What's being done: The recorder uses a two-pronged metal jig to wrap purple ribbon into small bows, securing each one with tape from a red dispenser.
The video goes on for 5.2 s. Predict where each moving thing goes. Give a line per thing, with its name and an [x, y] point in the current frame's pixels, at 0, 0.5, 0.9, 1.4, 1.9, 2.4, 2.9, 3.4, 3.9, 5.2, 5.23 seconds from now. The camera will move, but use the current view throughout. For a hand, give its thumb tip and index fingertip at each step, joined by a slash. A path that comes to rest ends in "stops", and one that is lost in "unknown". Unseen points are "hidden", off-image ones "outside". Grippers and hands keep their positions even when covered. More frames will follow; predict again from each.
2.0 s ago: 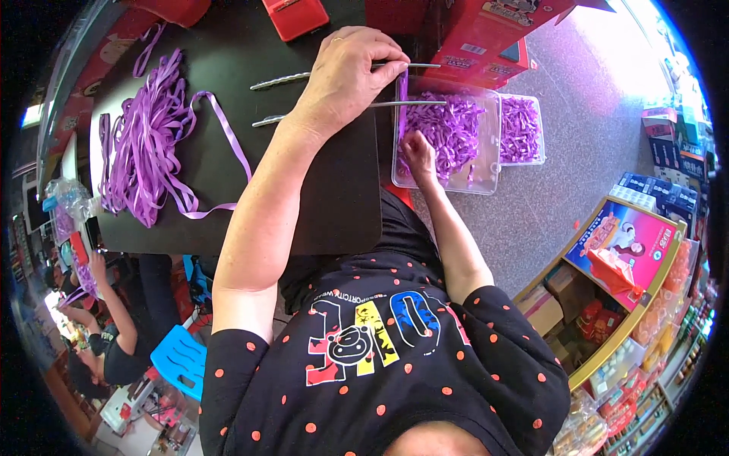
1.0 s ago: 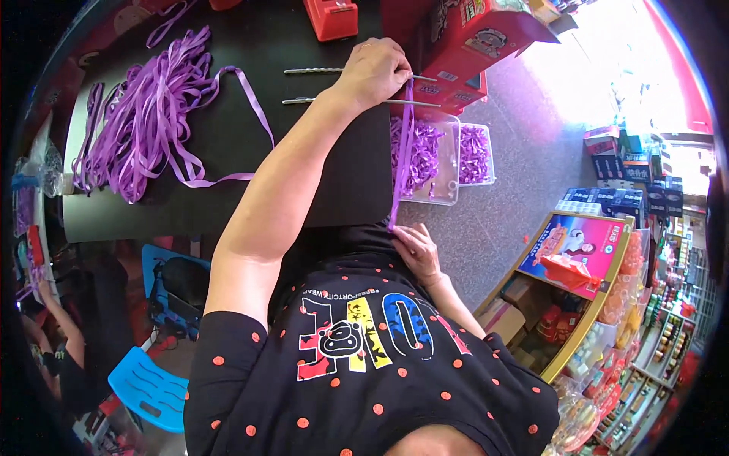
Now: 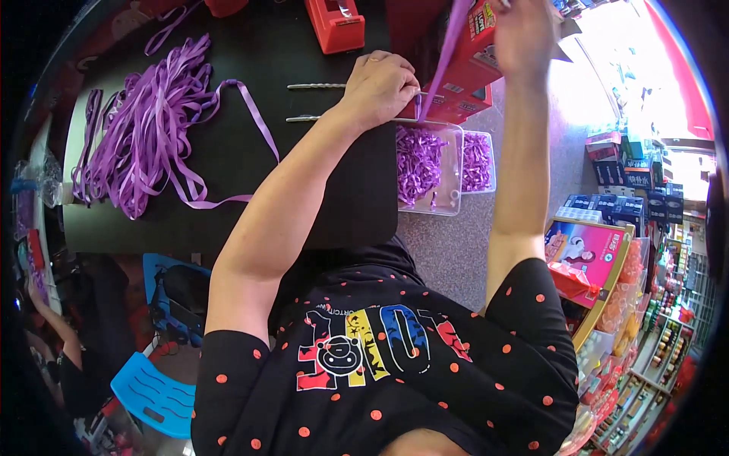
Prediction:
purple ribbon loop: [439, 71] [411, 99] [409, 122] [421, 144] [430, 98] [419, 111] stops
left hand: [411, 90]/[408, 87] [396, 90]/[402, 83] [399, 94]/[409, 89] [399, 91]/[412, 87] [402, 81]/[415, 59] [388, 49]/[408, 35] [452, 143]/[457, 160] [402, 101]/[432, 116] [397, 97]/[439, 114] [407, 103]/[430, 114] [406, 103]/[430, 114]
right hand: outside [408, 32]/[398, 29] [415, 166]/[408, 151] [466, 219]/[452, 188] [508, 59]/[482, 31] [437, 103]/[423, 89] [461, 124]/[442, 118] [464, 114]/[443, 113] [460, 119]/[441, 118] outside outside

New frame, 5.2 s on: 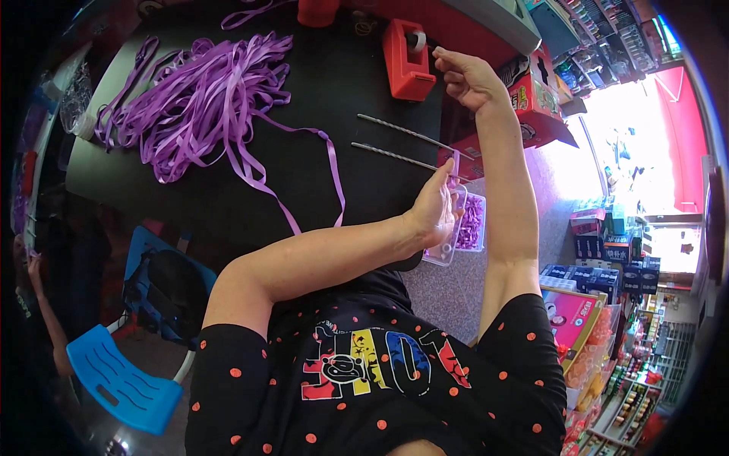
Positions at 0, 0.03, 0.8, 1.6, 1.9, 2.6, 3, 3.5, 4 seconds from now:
piece of clear tape: hidden hidden [425, 75] [464, 180] [463, 192] [467, 196] [464, 160] [449, 162] [458, 160]
left hand: [449, 159]/[457, 172] [448, 159]/[457, 172] [449, 158]/[468, 167] [464, 181]/[461, 176] [467, 189]/[458, 177] [465, 192]/[457, 177] [467, 193]/[456, 176] [468, 195]/[456, 176] [466, 200]/[456, 175]
right hand: [439, 51]/[437, 57] [439, 54]/[437, 60] [428, 83]/[429, 89] [472, 187]/[465, 179] [471, 198]/[467, 189] [472, 202]/[468, 198] [474, 165]/[470, 164] [456, 160]/[459, 164] [465, 163]/[456, 168]

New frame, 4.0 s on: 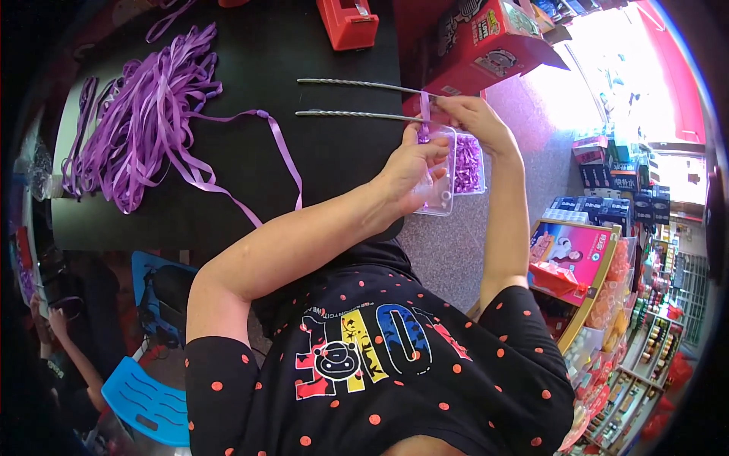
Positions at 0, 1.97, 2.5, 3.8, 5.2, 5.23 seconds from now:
left hand: [446, 146]/[431, 119] [421, 155]/[408, 115] [427, 153]/[418, 119] [432, 147]/[431, 117] [428, 138]/[432, 122] [428, 138]/[432, 122]
right hand: [439, 104]/[431, 111] [474, 346]/[363, 366] [443, 433]/outside [451, 107]/[441, 111] [448, 108]/[439, 105] [448, 105]/[438, 99]

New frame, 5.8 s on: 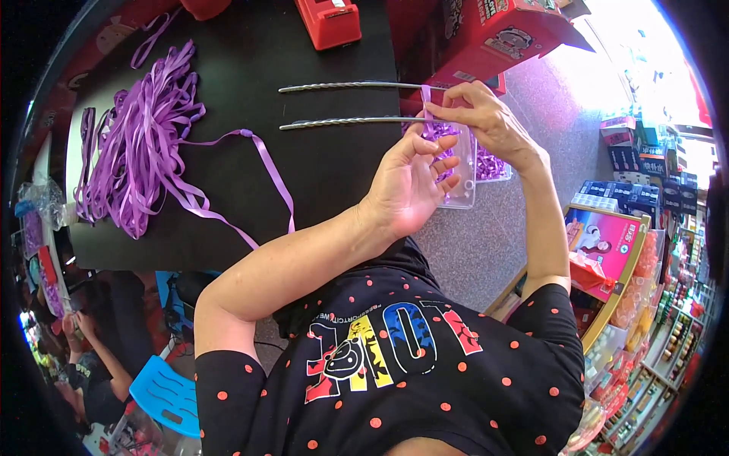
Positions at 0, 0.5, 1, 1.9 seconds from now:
purple ribbon loop with bead: [273, 170] [273, 170] [273, 170] [328, 245]
left hand: [434, 144]/[439, 122] [446, 141]/[454, 123] [514, 285]/[517, 279] [194, 137]/[196, 120]
right hand: [465, 120]/[437, 109] [428, 92]/[423, 88] [484, 100]/[483, 104] [333, 201]/[321, 187]

